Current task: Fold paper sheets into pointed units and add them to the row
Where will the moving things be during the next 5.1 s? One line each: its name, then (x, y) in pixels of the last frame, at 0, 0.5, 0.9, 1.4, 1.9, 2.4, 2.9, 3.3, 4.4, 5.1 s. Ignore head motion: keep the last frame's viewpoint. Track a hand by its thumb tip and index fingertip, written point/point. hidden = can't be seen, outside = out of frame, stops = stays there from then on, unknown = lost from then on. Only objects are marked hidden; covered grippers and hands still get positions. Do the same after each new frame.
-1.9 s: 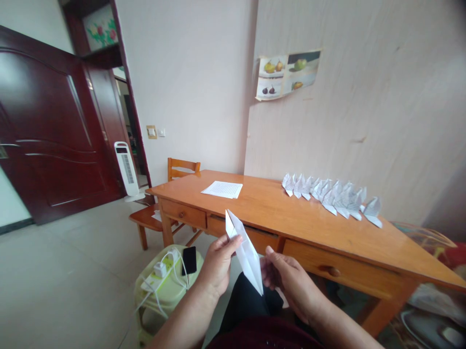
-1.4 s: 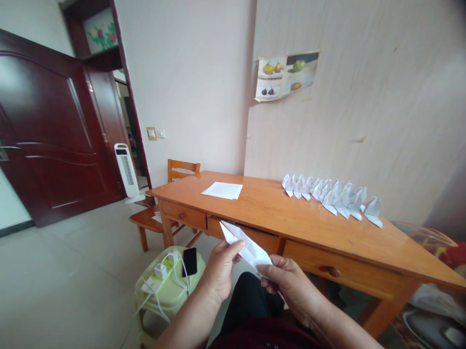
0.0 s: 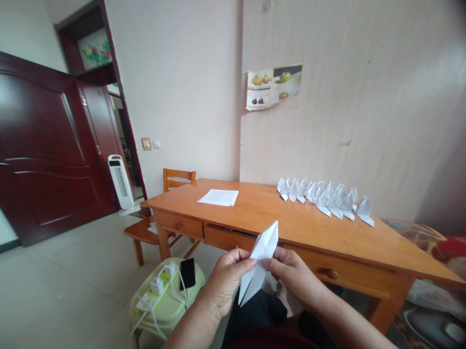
left hand: (257, 261)/(254, 261) (256, 259)/(252, 265) (255, 259)/(251, 261) (255, 261)/(246, 255) (254, 263)/(250, 259) (254, 263)/(250, 261) (255, 264)/(253, 259) (256, 263)/(254, 257) (256, 267)/(257, 269) (256, 263)/(254, 264)
right hand: (260, 259)/(258, 265) (261, 258)/(269, 275) (261, 258)/(268, 273) (263, 259)/(269, 254) (264, 261)/(268, 256) (262, 262)/(263, 264) (263, 261)/(265, 264) (264, 262)/(266, 264) (265, 266)/(264, 267) (261, 264)/(268, 270)

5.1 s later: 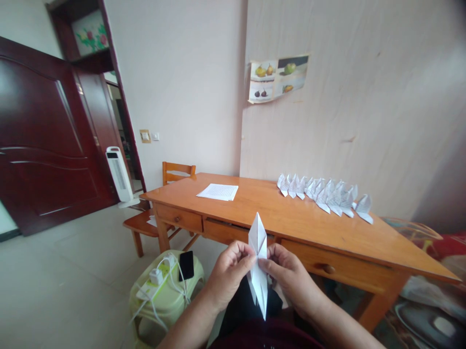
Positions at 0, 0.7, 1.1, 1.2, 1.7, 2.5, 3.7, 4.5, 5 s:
folded white paper unit: (258, 261) (256, 261) (256, 258) (257, 259) (256, 259) (254, 259) (247, 252) (248, 251) (255, 252)
left hand: (254, 257)/(253, 257) (254, 257)/(246, 249) (254, 257)/(252, 248) (254, 257)/(253, 254) (255, 256)/(254, 259) (253, 252)/(253, 254) (248, 247)/(249, 252) (250, 243)/(250, 253) (258, 245)/(256, 256)
right hand: (260, 258)/(266, 264) (260, 259)/(265, 265) (261, 258)/(266, 265) (262, 258)/(266, 266) (260, 258)/(264, 268) (255, 261)/(255, 269) (247, 279)/(246, 282) (247, 278)/(249, 285) (251, 264)/(247, 275)

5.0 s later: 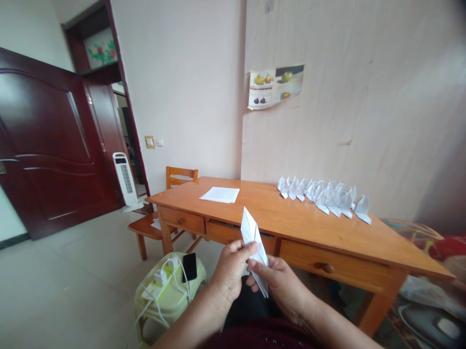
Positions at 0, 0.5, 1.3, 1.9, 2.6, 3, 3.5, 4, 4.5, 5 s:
folded white paper unit: (255, 249) (246, 242) (235, 243) (241, 252) (250, 250) (257, 255) (257, 262) (253, 258) (255, 239) (254, 238)
left hand: (257, 243)/(256, 254) (248, 233)/(247, 240) (238, 237)/(239, 243) (245, 248)/(249, 252) (250, 254)/(249, 259) (250, 253)/(253, 255) (250, 255)/(253, 252) (251, 255)/(251, 252) (251, 255)/(252, 253) (251, 249)/(250, 250)
right hand: (251, 260)/(248, 271) (243, 270)/(242, 273) (239, 254)/(236, 275) (246, 248)/(249, 259) (256, 249)/(255, 252) (257, 253)/(258, 257) (261, 254)/(260, 256) (260, 261)/(257, 253) (261, 256)/(261, 258) (261, 251)/(263, 256)

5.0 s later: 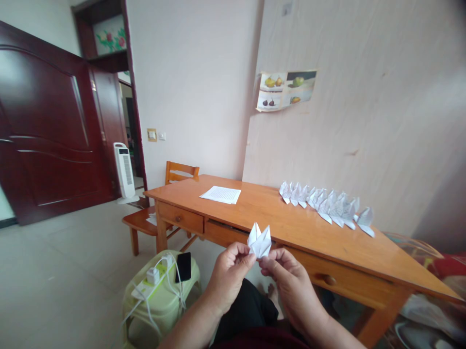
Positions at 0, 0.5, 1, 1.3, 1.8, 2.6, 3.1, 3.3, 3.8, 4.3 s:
folded white paper unit: (259, 243) (258, 244) (257, 245) (259, 245) (258, 243) (258, 245) (262, 248) (262, 253) (258, 259) (253, 242)
left hand: (255, 255)/(254, 256) (256, 257)/(251, 260) (255, 261)/(247, 256) (258, 261)/(253, 252) (255, 256)/(253, 255) (253, 251)/(251, 252) (260, 258)/(260, 259) (261, 259)/(262, 261) (262, 261)/(262, 268) (248, 249)/(245, 251)
right hand: (266, 257)/(268, 263) (264, 257)/(271, 260) (263, 260)/(267, 258) (264, 257)/(264, 266) (260, 259)/(263, 271) (277, 252)/(278, 246) (266, 260)/(263, 254) (266, 260)/(263, 260) (266, 260)/(266, 265) (263, 257)/(260, 252)

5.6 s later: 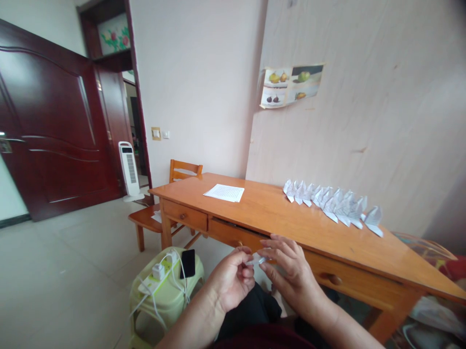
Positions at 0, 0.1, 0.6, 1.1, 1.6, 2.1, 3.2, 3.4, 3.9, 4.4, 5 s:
folded white paper unit: (258, 261) (259, 262) (266, 271) (262, 273) (258, 271) (256, 266) (257, 268) (257, 268) (257, 274) (262, 263) (263, 263)
left hand: (252, 258)/(248, 252) (253, 259)/(249, 257) (264, 259)/(265, 248) (252, 252)/(255, 246) (251, 247)/(254, 248) (252, 246)/(258, 249) (247, 241)/(257, 245) (242, 239)/(258, 247) (254, 251)/(257, 257) unknown
right hand: (266, 265)/(258, 255) (266, 265)/(259, 262) (267, 259)/(266, 268) (271, 258)/(266, 266) (268, 262)/(266, 276) (258, 270)/(262, 270) (265, 265)/(268, 278) (265, 266)/(268, 278) (263, 272)/(265, 284) (272, 263)/(270, 273) (272, 262)/(271, 273)

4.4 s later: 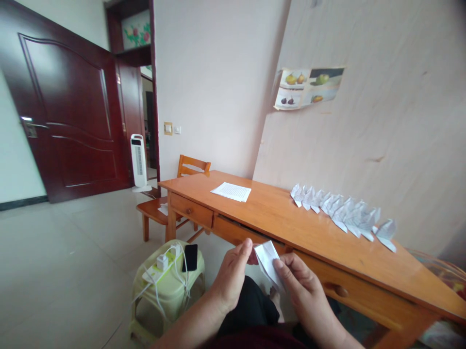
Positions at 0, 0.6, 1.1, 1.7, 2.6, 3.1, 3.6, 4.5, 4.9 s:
folded white paper unit: (269, 264) (270, 264) (267, 266) (265, 268) (263, 265) (266, 266) (256, 255) (269, 262) (274, 262)
right hand: (279, 265)/(277, 275) (280, 264)/(278, 275) (274, 271)/(272, 280) (275, 269)/(273, 282) (264, 275)/(264, 288) (259, 275)/(262, 285) (264, 276)/(265, 289) (273, 267)/(268, 277) (276, 266)/(275, 279)

